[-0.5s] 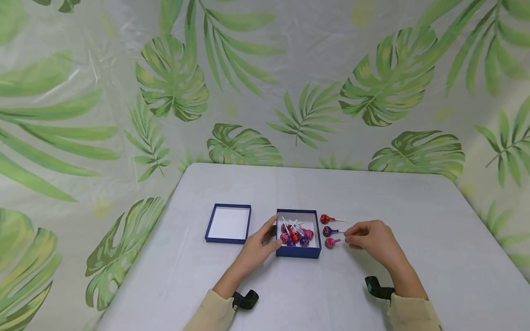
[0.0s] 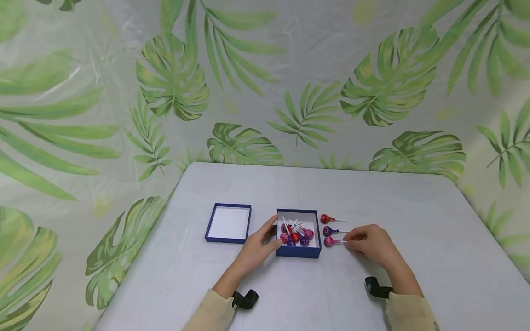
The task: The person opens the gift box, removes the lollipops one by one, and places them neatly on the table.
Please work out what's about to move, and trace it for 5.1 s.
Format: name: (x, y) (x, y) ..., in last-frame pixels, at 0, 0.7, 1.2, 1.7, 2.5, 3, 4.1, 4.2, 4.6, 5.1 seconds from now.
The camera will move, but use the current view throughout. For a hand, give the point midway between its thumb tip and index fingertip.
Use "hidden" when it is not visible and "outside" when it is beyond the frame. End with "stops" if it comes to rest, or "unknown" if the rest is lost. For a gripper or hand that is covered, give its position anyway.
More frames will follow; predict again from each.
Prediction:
right hand: (347, 241) (348, 241) (347, 242) (349, 241) (333, 221) (311, 215) (286, 222) stops

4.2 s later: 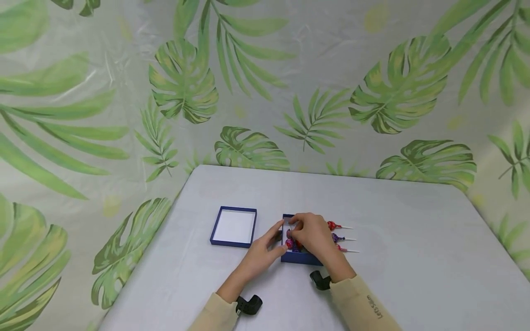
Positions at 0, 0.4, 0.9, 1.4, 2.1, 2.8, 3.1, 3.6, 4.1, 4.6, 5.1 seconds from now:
purple lollipop: hidden hidden hidden hidden hidden (299, 238) (303, 232) (316, 230) (329, 230) (339, 234) (342, 242)
right hand: (292, 228) (292, 227) (292, 229) (302, 232) (306, 242) (309, 231) (315, 225) (330, 224) (344, 225) (354, 228) (356, 238)

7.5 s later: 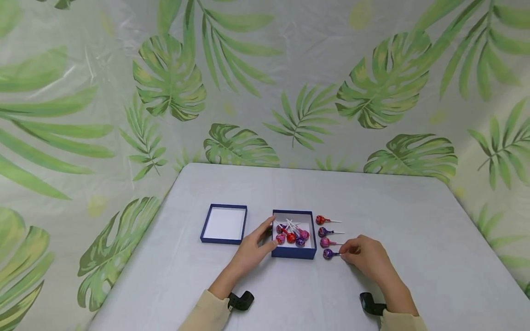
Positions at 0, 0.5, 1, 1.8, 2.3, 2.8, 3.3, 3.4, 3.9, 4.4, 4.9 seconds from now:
right hand: (344, 254) (344, 255) (345, 243) (302, 221) (290, 221) (285, 225) (285, 229) (283, 229) (287, 231) (296, 229) (299, 230)

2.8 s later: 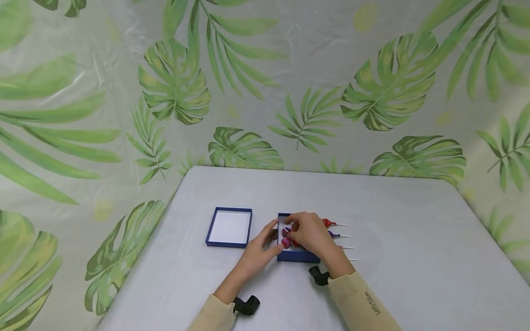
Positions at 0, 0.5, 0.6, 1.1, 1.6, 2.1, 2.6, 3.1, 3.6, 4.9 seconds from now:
red lollipop: (295, 243) (295, 243) (295, 243) (295, 243) (295, 243) (296, 242) (296, 240) (294, 237) (295, 235) (319, 243)
right hand: (290, 228) (290, 232) (289, 233) (292, 234) (302, 232) (304, 233) (304, 231) (304, 228) (306, 227) (334, 237)

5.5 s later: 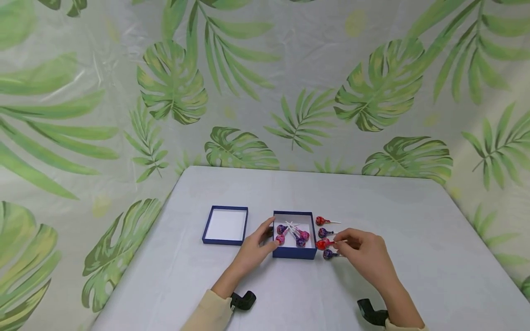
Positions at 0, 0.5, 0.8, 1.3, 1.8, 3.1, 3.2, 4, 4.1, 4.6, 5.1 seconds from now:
red lollipop: (322, 245) (326, 264) (328, 270) stops
right hand: (338, 241) (341, 257) (342, 263) (344, 269) (347, 269) (342, 243) (336, 238) (299, 222) (298, 223) (293, 224) (290, 224)

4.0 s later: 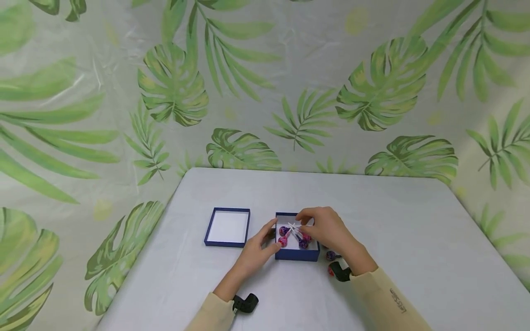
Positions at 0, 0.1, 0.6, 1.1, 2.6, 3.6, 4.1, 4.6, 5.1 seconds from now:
pink lollipop: (306, 238) (306, 238) hidden hidden (300, 229) (314, 219) (328, 219) (337, 221) (336, 227)
right hand: (301, 223) (300, 224) (295, 225) (292, 226) (306, 220) (325, 213) (341, 212) (351, 215) (351, 218)

